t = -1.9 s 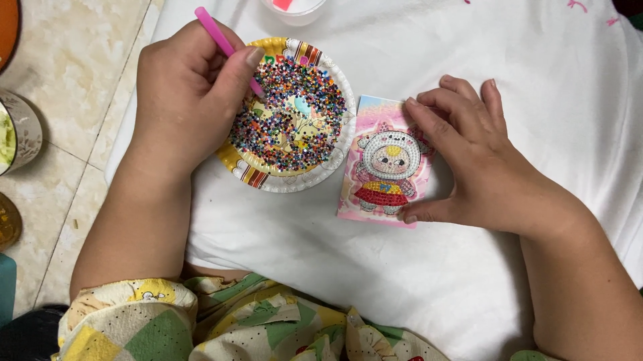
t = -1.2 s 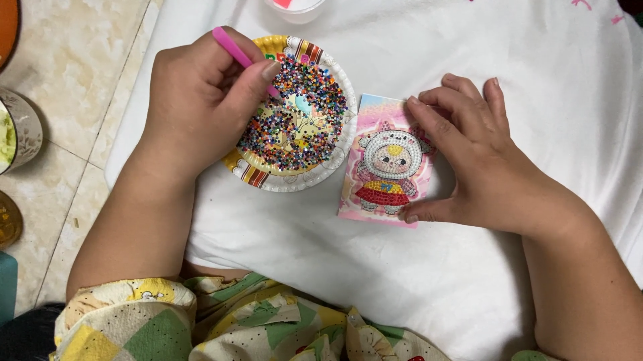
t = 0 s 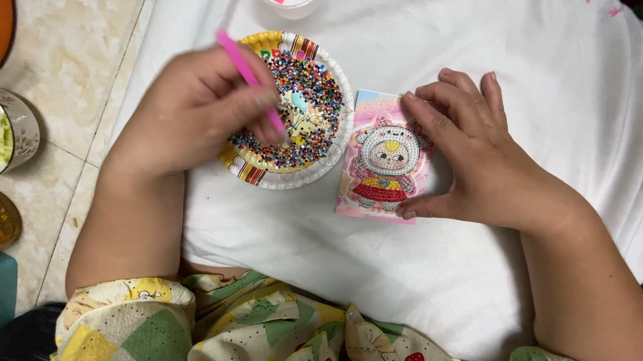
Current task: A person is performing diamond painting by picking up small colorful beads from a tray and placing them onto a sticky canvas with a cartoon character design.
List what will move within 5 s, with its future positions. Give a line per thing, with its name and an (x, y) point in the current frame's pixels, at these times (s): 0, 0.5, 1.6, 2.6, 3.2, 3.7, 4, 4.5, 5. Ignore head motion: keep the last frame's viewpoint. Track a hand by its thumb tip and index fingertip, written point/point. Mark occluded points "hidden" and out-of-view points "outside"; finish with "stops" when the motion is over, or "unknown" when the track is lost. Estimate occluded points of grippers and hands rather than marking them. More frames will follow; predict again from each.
pink diamond painting pen: (253, 86) (269, 92) (277, 82) (270, 74) (278, 84) (359, 166) (368, 173) (369, 174) (373, 177)
left hand: (273, 92)/(269, 102) (289, 90)/(303, 87) (299, 86)/(294, 86) (292, 77)/(282, 83) (304, 99)/(303, 90) (375, 177)/(380, 166) (384, 183)/(384, 172) (386, 184)/(383, 171) (389, 186)/(387, 176)
right hand: (403, 214)/(405, 102) (404, 217)/(403, 103) (405, 211)/(406, 103) (406, 215)/(406, 103) (406, 222)/(409, 103) (404, 224)/(419, 101) stops

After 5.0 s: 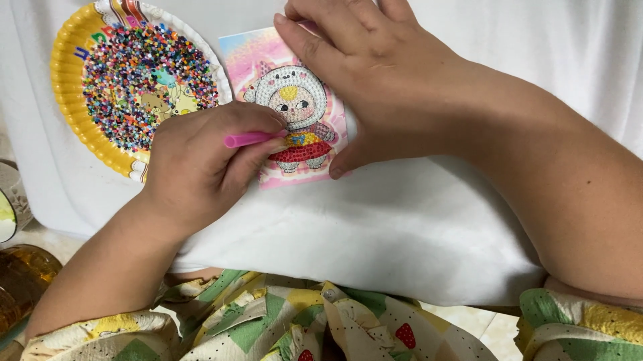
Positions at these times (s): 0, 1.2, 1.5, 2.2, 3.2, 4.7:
pink diamond painting pen: (256, 137) (58, 101) (41, 104) (244, 142) outside (4, 124)
left hand: (281, 142)/(276, 130) (84, 91)/(92, 85) (70, 94)/(75, 86) (274, 142)/(264, 131) outside (40, 109)/(23, 113)
right hand: (332, 176)/(285, 24) (338, 180)/(272, 33) (325, 182)/(273, 29) (340, 179)/(283, 26) (335, 182)/(273, 29) (335, 178)/(263, 32)

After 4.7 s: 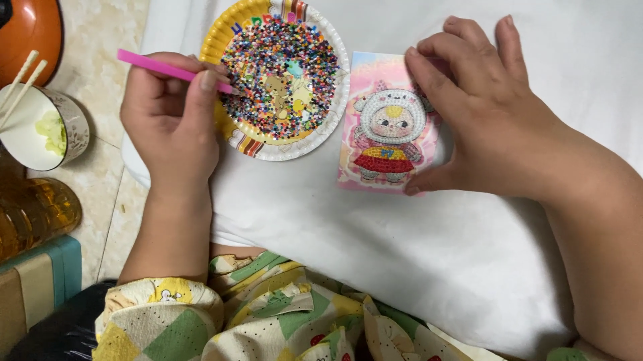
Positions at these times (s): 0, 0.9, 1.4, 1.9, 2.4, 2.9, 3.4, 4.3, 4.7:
pink diamond painting pen: (180, 73) (208, 64) (311, 108) (362, 137) (366, 139) (144, 69) (169, 75) (182, 73) (171, 77)
left hand: (209, 69)/(195, 68) (213, 60)/(217, 61) (338, 115)/(331, 106) (385, 143)/(382, 134) (388, 143)/(383, 137) (170, 54)/(159, 57) (195, 71)/(188, 68) (207, 69)/(199, 68) (190, 71)/(182, 72)
right hand: (413, 197)/(409, 59) (408, 197)/(408, 65) (412, 197)/(413, 65) (410, 196)/(410, 62) (410, 197)/(409, 61) (440, 69)/(446, 77) (483, 55)/(525, 115) (450, 82)/(471, 97) (419, 139)/(434, 91)

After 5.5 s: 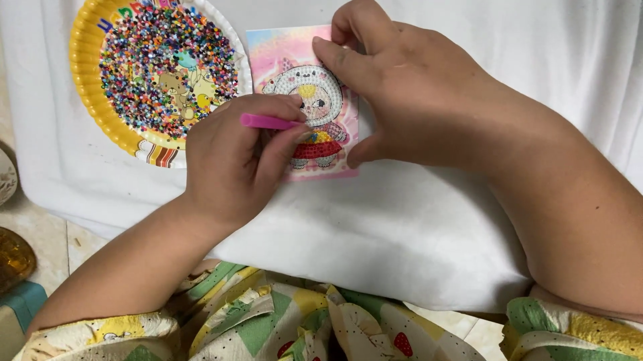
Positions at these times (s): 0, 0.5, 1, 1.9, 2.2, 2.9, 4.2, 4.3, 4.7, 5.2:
pink diamond painting pen: (274, 123) (283, 124) (118, 82) (171, 84) (142, 71) outside (45, 31) (65, 48) (132, 108) (118, 105)
left hand: (302, 126)/(293, 113) (305, 125)/(299, 119) (146, 90)/(155, 98) (187, 87)/(197, 117) (158, 72)/(177, 86) (42, 70)/(15, 61) (79, 37)/(74, 36) (108, 59)/(97, 53) (163, 113)/(151, 111) (152, 111)/(147, 103)
right hand: (354, 164)/(321, 51) (352, 161)/(325, 56) (355, 167)/(316, 44) (344, 170)/(316, 57) (329, 161)/(311, 61) (326, 144)/(307, 58) (341, 132)/(315, 53) (342, 131)/(314, 53) (342, 129)/(318, 53) (336, 135)/(311, 53)

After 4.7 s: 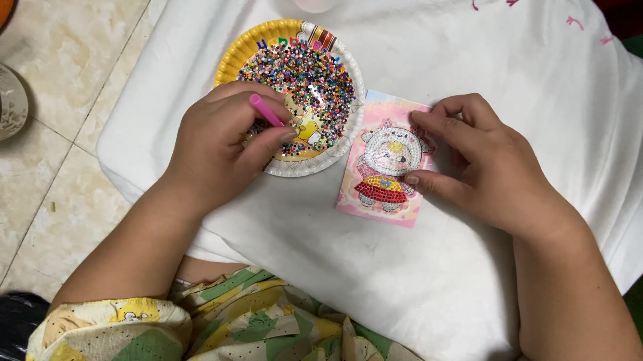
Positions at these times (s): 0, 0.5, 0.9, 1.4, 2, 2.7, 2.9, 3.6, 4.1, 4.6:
pink diamond painting pen: (270, 115) (259, 109) (382, 161) (389, 166) (371, 156) (215, 112) (197, 99) (223, 110) (237, 124) (385, 173)
left hand: (292, 128)/(283, 123) (282, 122)/(280, 115) (397, 178)/(392, 170) (400, 177)/(398, 167) (395, 171)/(391, 158) (247, 119)/(236, 109) (229, 103)/(217, 93) (254, 111)/(239, 105) (274, 128)/(264, 118) (402, 183)/(403, 173)
right hand: (412, 182)/(413, 122) (408, 186)/(412, 121) (412, 206)/(418, 120) (410, 212)/(420, 128) (411, 210)/(417, 126) (413, 207)/(414, 118) (414, 207)/(414, 117) (415, 208)/(414, 118) (411, 206)/(415, 116) (408, 209)/(420, 129)

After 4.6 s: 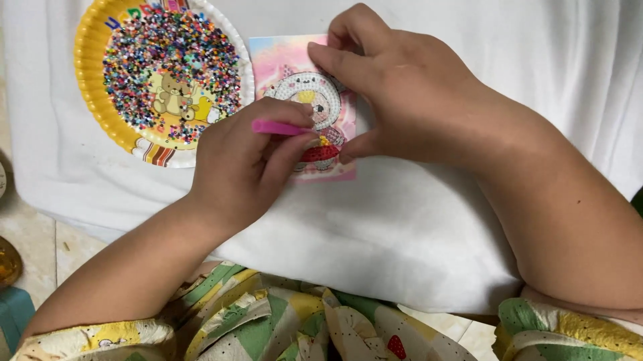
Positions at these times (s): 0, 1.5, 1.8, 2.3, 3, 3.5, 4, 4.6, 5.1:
pink diamond painting pen: (284, 128) (50, 78) (56, 81) (58, 80) outside (12, 70) (58, 77) (282, 71) (287, 70)
left hand: (310, 133)/(305, 121) (86, 75)/(69, 66) (90, 79)/(78, 69) (95, 77)/(83, 70) (34, 82)/(18, 86) (53, 63)/(44, 66) (101, 71)/(83, 79) (315, 105)/(297, 105) (317, 99)/(297, 97)
right hand: (345, 159)/(319, 62) (348, 153)/(305, 47) (350, 153)/(303, 47) (348, 153)/(305, 49) (346, 153)/(300, 49) (344, 151)/(299, 53) (344, 153)/(300, 57) (336, 154)/(309, 59) (334, 154)/(319, 72)

